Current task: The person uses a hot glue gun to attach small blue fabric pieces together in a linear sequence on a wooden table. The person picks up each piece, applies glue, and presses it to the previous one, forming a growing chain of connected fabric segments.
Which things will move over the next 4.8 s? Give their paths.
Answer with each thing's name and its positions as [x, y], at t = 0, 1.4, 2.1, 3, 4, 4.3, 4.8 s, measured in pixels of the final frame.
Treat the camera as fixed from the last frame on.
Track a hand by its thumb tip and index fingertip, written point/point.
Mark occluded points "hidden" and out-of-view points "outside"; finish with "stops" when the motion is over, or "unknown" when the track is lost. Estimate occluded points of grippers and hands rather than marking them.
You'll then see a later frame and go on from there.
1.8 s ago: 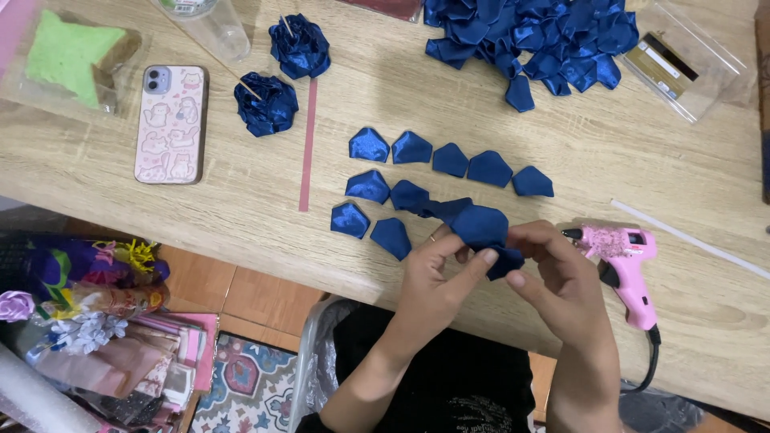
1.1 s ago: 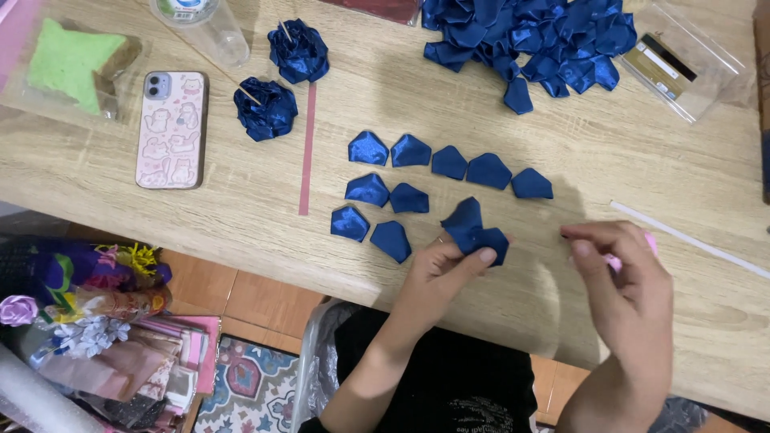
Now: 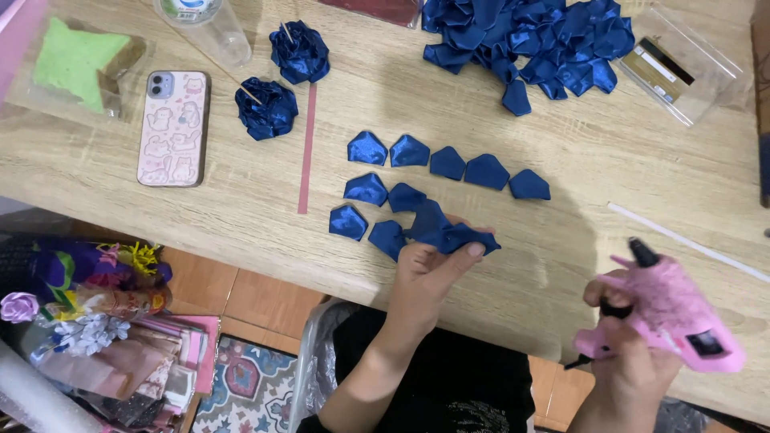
pink hot glue gun: [665, 308] [569, 296] [606, 252] stops
chain of blue satin petals: [436, 229] [428, 231] [391, 231] [363, 229] [444, 232] [451, 233] [461, 240]
blue satin petal: [386, 237] [386, 237] hidden hidden [513, 272] [514, 282] [530, 288]
left hand: [479, 247]/[483, 243] [485, 245]/[465, 275] [442, 241]/[442, 229] [401, 236]/[402, 245] [492, 249]/[496, 254] [501, 259]/[489, 274] [513, 270]/[472, 292]
right hand: [606, 316]/[628, 294] [541, 314]/[548, 286] [600, 275]/[624, 243] [404, 286]/[393, 267] [498, 272]/[504, 270] [505, 282]/[510, 281] [527, 288]/[535, 277]

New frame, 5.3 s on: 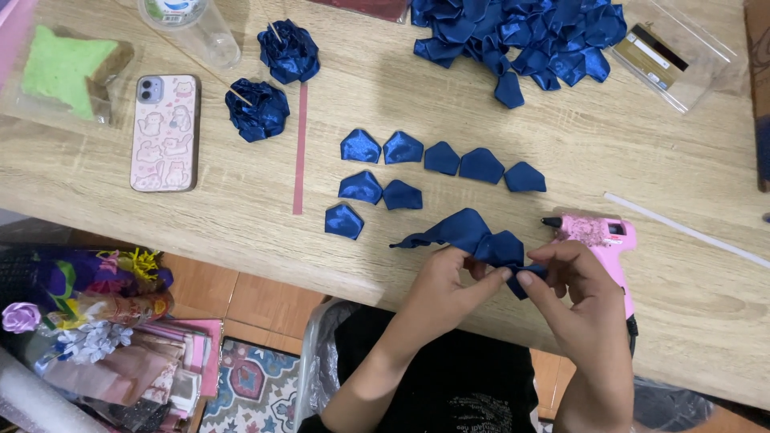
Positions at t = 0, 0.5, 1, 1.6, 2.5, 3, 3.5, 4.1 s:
pink hot glue gun: [600, 239] [600, 239] [600, 241] [654, 294] [573, 308] [577, 251] [586, 239] [584, 237]
chain of blue satin petals: [464, 233] [479, 223] [456, 218] [448, 213] [445, 211] [351, 213] [283, 204] [274, 203]
blue satin petal: [525, 279] [528, 273] [501, 245] [493, 236] [487, 235] [388, 230] [307, 218] [277, 216]
left hand: [510, 271]/[494, 275] [517, 278]/[517, 259] [487, 246]/[484, 239] [477, 235]/[481, 216] [477, 239]/[476, 211] [380, 234]/[378, 214] [312, 217]/[309, 212] [299, 213]/[299, 202]
right hand: [525, 275]/[534, 258] [521, 263]/[527, 268] [601, 286]/[620, 268] [603, 313]/[613, 256] [548, 316]/[543, 300] [561, 275]/[587, 249] [576, 250]/[611, 222] [475, 236]/[471, 214]

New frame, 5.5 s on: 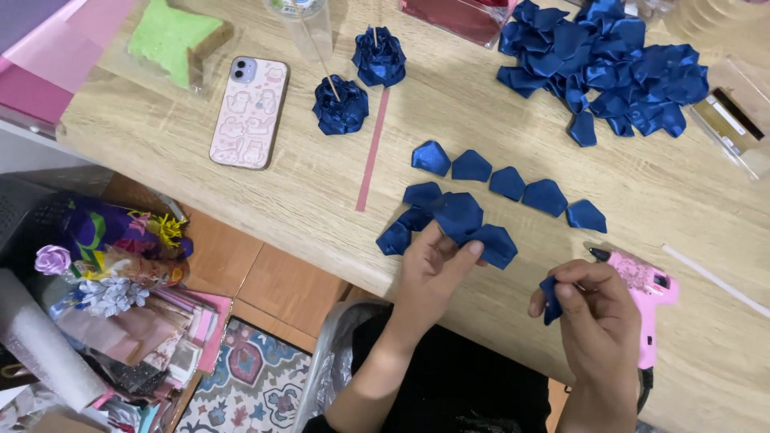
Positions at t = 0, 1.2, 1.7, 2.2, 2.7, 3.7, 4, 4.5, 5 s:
pink hot glue gun: [644, 286] [644, 286] [644, 286] [644, 286] [642, 286] [611, 348] [609, 344] [614, 308] [661, 282]
chain of blue satin petals: [450, 218] [514, 240] [517, 243] [528, 263] [509, 238] [510, 233] [508, 232] [496, 228] [459, 216]
blue satin petal: [494, 245] [550, 262] [549, 269] [550, 266] [518, 235] [519, 228] [518, 228] [498, 223] [456, 210]
blue satin petal: [550, 300] [562, 288] [563, 300] [579, 302] [562, 266] [568, 261] [565, 260] [550, 256] [507, 239]
left hand: [479, 245]/[482, 224] [547, 286]/[545, 264] [549, 287]/[540, 279] [560, 296]/[560, 298] [539, 266]/[538, 263] [546, 260]/[547, 248] [544, 259]/[545, 249] [527, 255]/[526, 240] [482, 237]/[483, 230]
right hand: [563, 286]/[562, 280] [549, 290]/[549, 279] [552, 292]/[557, 292] [588, 308]/[576, 285] [631, 318]/[652, 314] [571, 349]/[574, 321] [568, 347]/[567, 323] [576, 328]/[582, 297] [640, 305]/[688, 273]

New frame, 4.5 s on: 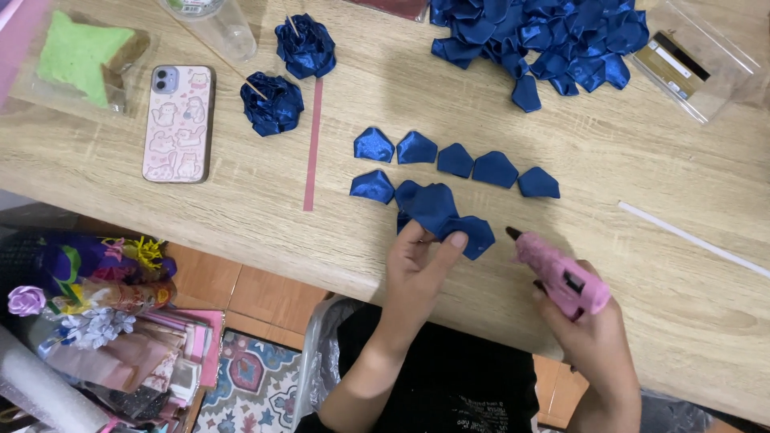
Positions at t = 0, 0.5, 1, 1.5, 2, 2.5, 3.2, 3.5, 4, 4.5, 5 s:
pink hot glue gun: [562, 275] [604, 242] [600, 245] [611, 242] [611, 242] [611, 242] [611, 242] [611, 242] [606, 244] [618, 304] [579, 306]
chain of blue satin petals: [431, 212] [390, 204] [406, 204] [423, 212] [429, 211] [450, 221] [455, 226] [460, 236] [457, 211] stops
blue satin petal: [432, 206] [387, 198] [407, 198] [431, 206] [452, 206] [470, 214] hidden hidden hidden hidden hidden
blue satin petal: [474, 236] [429, 224] [446, 224] [474, 233] [489, 233] [502, 236] [492, 234] [502, 235] [463, 211] stops
blue satin petal: [539, 184] [539, 184] [539, 184] [536, 182] [546, 256] [524, 266] [511, 273] [521, 270] [499, 239] stops
left hand: [463, 235]/[464, 219] [415, 223]/[418, 215] [434, 225]/[435, 208] [464, 234]/[465, 221] [480, 235]/[480, 231] [508, 257]/[498, 246] [504, 263]/[498, 254] [513, 266]/[515, 257] [484, 239]/[484, 217] [483, 238]/[487, 220] [483, 237]/[484, 211]
right hand: [536, 298]/[541, 266] [597, 267]/[641, 228] [600, 272]/[645, 237] [539, 190]/[533, 151] [551, 263]/[560, 235] [522, 265]/[543, 233] [513, 258]/[517, 255] [544, 264]/[537, 252] [594, 280]/[614, 275] [571, 320]/[586, 286] [553, 315]/[551, 291]

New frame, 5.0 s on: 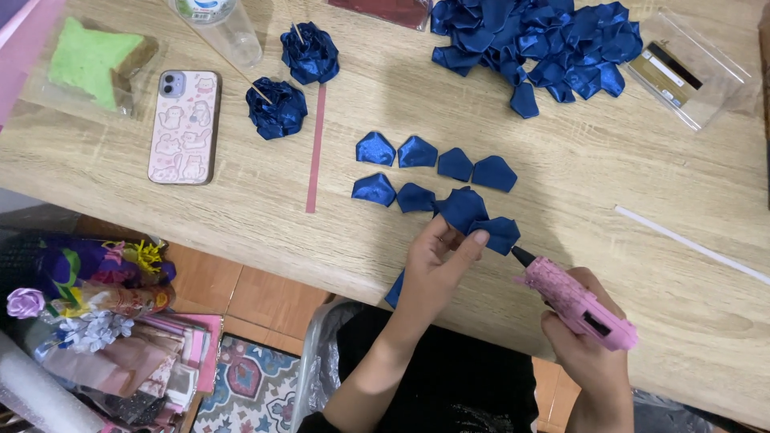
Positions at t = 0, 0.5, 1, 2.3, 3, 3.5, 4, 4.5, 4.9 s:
pink hot glue gun: [577, 306] [573, 287] [613, 245] [598, 245] [598, 245] [598, 245] [610, 246] [620, 268] [570, 246]
chain of blue satin petals: [457, 212] [454, 211] [304, 222] [336, 186] [351, 194] [356, 189] [361, 188] [365, 191] [386, 191]
blue satin petal: [463, 209] [458, 209] hidden [371, 192] [385, 196] [392, 192] [393, 186] [418, 189] [441, 208]
blue satin petal: [499, 235] [496, 236] hidden [403, 206] [416, 208] [417, 210] [417, 206] [438, 205] [459, 227]
blue satin petal: [415, 197] [415, 197] [415, 197] [432, 210] [421, 214] [415, 217] [418, 219] [421, 236] [470, 233]
left hand: [483, 237]/[484, 212] [479, 236]/[480, 209] [310, 236]/[284, 197] [395, 202]/[387, 203] [410, 210]/[402, 207] [426, 220]/[412, 205] [424, 222]/[417, 193] [422, 218]/[418, 202] [417, 221]/[426, 220]
right hand: [553, 317]/[550, 293] [545, 302]/[548, 283] [587, 265]/[637, 229] [433, 217]/[435, 202] [437, 223]/[445, 229] [448, 229]/[455, 208] [602, 270]/[625, 282] [577, 296]/[582, 270] [532, 277]/[537, 255]

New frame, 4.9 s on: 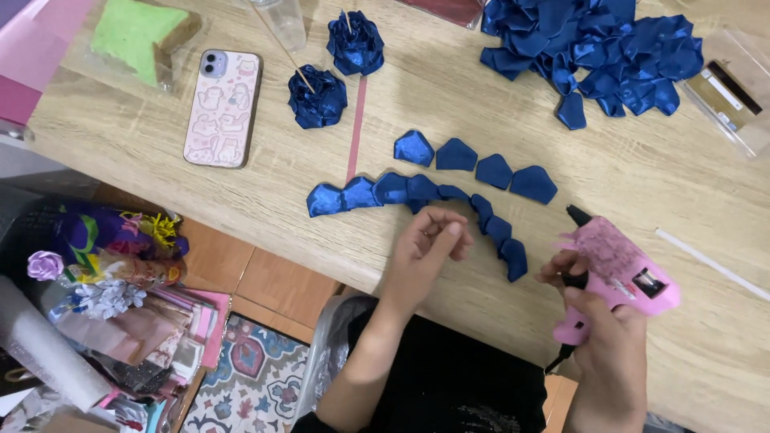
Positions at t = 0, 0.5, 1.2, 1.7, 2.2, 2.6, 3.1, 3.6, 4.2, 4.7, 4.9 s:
pink hot glue gun: [616, 267] [561, 258] [568, 262] [633, 288] [610, 296] [607, 290] [606, 286] [622, 268] [640, 263] stops
chain of blue satin petals: [427, 192] [426, 197] [416, 237] [425, 229] stops
blue satin petal: [452, 195] [452, 195] [444, 237] [439, 232] stops
blue satin petal: [480, 210] [480, 210] [474, 239] [471, 232] stops
blue satin petal: [497, 232] [497, 232] [500, 247] [502, 236] stops
left hand: [457, 226]/[465, 225] [396, 209]/[397, 169] [365, 236]/[395, 215] [412, 243]/[430, 211] [511, 286]/[531, 262] [513, 284]/[531, 259] [512, 283]/[531, 260] [509, 284]/[530, 262] [461, 249]/[477, 227] [401, 198]/[399, 184] [410, 188]/[405, 186]
right hand: [568, 293]/[576, 272] [525, 282]/[523, 242] [533, 284]/[522, 251] [597, 315]/[593, 279] [598, 330]/[581, 299] [595, 323]/[590, 315] [595, 317]/[577, 289] [606, 302]/[622, 264] [631, 293]/[646, 267] [635, 293]/[667, 252] [646, 286]/[704, 239]

